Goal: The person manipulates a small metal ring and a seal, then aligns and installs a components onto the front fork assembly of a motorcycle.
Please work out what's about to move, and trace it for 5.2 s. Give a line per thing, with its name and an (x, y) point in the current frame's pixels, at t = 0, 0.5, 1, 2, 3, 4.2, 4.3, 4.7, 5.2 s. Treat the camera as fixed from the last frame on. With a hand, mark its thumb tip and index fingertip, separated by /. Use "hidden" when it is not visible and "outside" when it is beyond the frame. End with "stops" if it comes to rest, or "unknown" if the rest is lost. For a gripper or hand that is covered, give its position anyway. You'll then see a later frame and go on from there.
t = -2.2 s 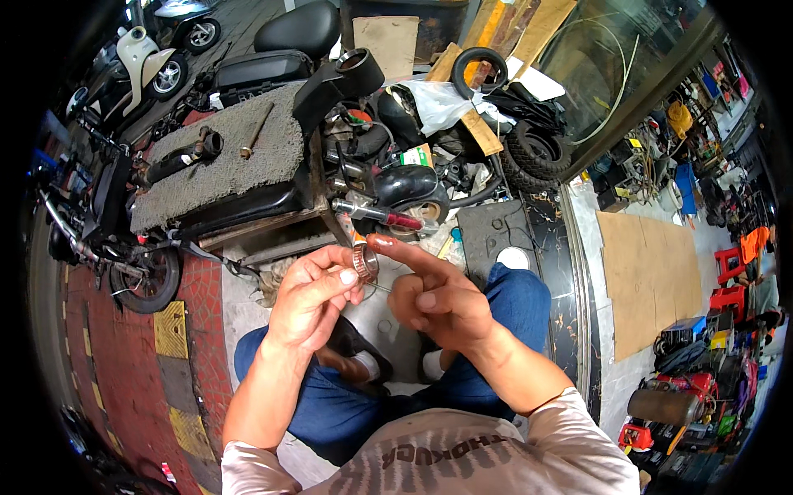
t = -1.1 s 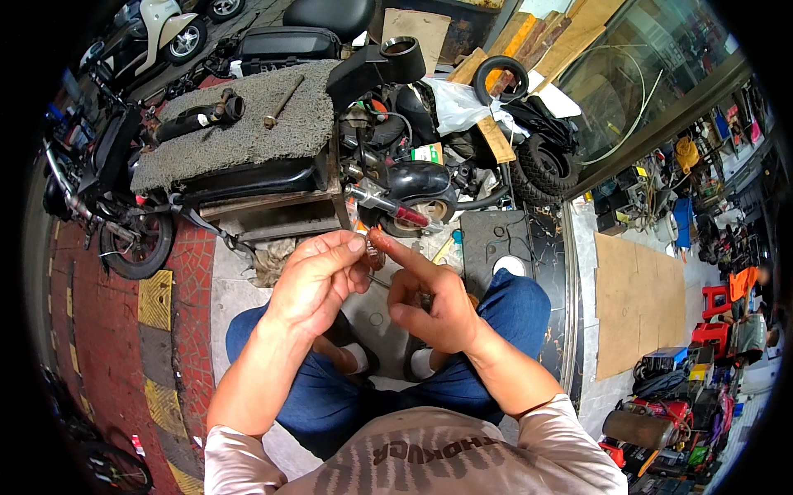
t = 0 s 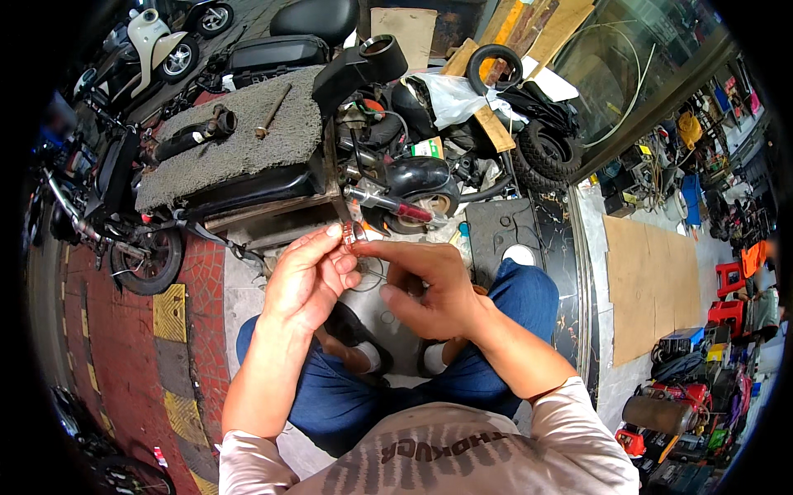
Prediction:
small metal roller bearing ring: (353, 235) (355, 240) (373, 255) (396, 275) (390, 271) (379, 258) (380, 259) (376, 255) (364, 235)
left hand: (332, 225)/(351, 231) (333, 227)/(352, 232) (376, 279)/(369, 268) (386, 293)/(391, 289) (383, 294)/(381, 284) (376, 279)/(375, 268) (377, 281)/(376, 270) (370, 268)/(372, 263) (350, 238)/(359, 236)
right hand: (394, 291)/(366, 244) (403, 294)/(377, 275) (457, 274)/(406, 224) (473, 308)/(395, 246) (447, 294)/(392, 241) (420, 306)/(406, 235) (419, 297)/(401, 228) (418, 310)/(402, 251) (446, 249)/(439, 221)

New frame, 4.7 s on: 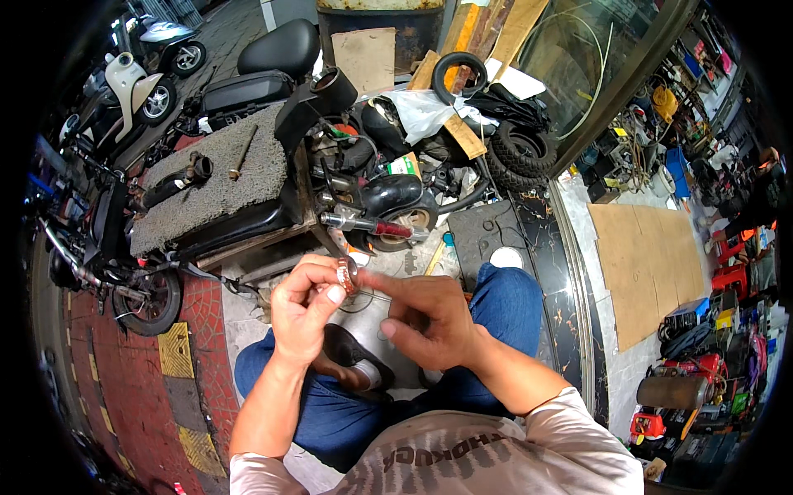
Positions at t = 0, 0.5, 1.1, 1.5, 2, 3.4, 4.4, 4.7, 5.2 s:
small metal roller bearing ring: (346, 276) (336, 259) (384, 271) (385, 277) (369, 266) (380, 262) (352, 271) (357, 277) (379, 282)
left hand: (340, 288)/(343, 283) (323, 262)/(332, 260) (358, 273)/(378, 266) (363, 277)/(382, 270) (346, 273)/(364, 264) (368, 281)/(374, 269) (339, 286)/(349, 270) (339, 290)/(353, 274) (359, 297)/(369, 286)
right hand: (390, 323)/(365, 270) (414, 262)/(405, 236) (423, 291)/(417, 257) (426, 305)/(416, 265) (420, 315)/(406, 254) (430, 319)/(398, 256) (437, 314)/(387, 268) (433, 311)/(389, 263) (429, 320)/(404, 260)

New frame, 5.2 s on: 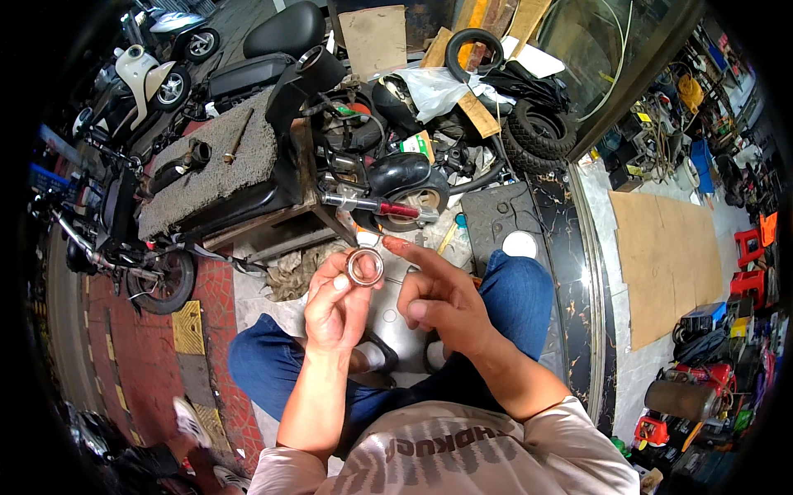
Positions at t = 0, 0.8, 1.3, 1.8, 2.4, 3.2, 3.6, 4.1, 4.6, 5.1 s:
small metal roller bearing ring: (364, 266) (375, 271) (377, 270) (374, 270) (367, 273) (361, 264) (369, 261) (378, 252) (381, 250) (375, 255)
left hand: (342, 281)/(354, 269) (359, 284)/(370, 276) (367, 284)/(372, 278) (369, 285)/(369, 282) (364, 285)/(364, 281) (356, 274)/(358, 269) (363, 274)/(359, 270) (364, 258)/(372, 259) (365, 253)/(375, 256) (360, 251)/(371, 261)
right hand: (410, 310)/(391, 244) (405, 308)/(389, 247) (408, 303)/(393, 254) (406, 313)/(389, 243) (399, 326)/(380, 258) (380, 280)/(371, 265) (381, 272)/(374, 264) (384, 281)/(390, 258) (385, 263)/(393, 251) (379, 263)/(390, 256)

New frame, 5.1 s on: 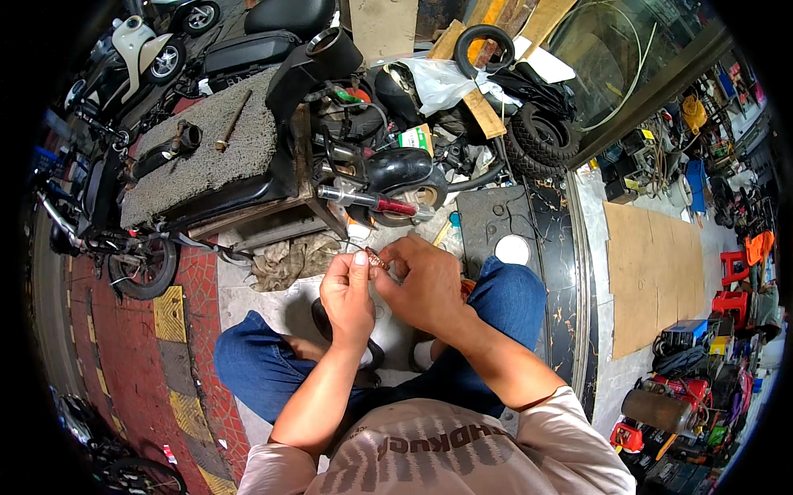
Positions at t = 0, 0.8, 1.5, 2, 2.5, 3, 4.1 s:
small metal roller bearing ring: (375, 260) (417, 188) (370, 155) hidden hidden hidden hidden
front fork assembly with wheel and black fender: (387, 181) (387, 181) (359, 180) (357, 184) (369, 174) (376, 180) (387, 163)
left hand: (359, 254)/(370, 266) (363, 240)/(359, 241) (351, 189)/(345, 190) (348, 181)/(342, 177) (384, 172)/(366, 168) (384, 183)/(373, 183) (418, 169)/(414, 156)
right hand: (380, 270)/(391, 262) (429, 200)/(436, 191) (372, 163)/(374, 154) (353, 162)/(346, 155) (360, 155)/(350, 148) (370, 160)/(352, 161) (408, 101)/(407, 109)

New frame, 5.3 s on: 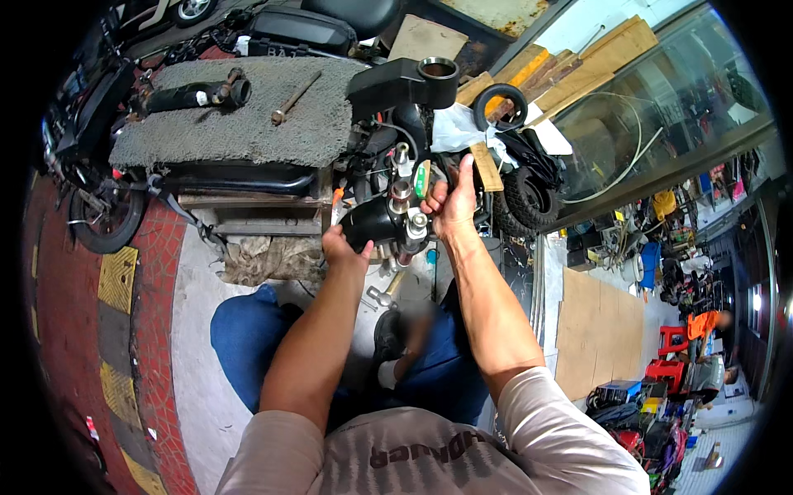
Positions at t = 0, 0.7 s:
right hand: (473, 154)/(435, 164) (490, 196)/(449, 196)

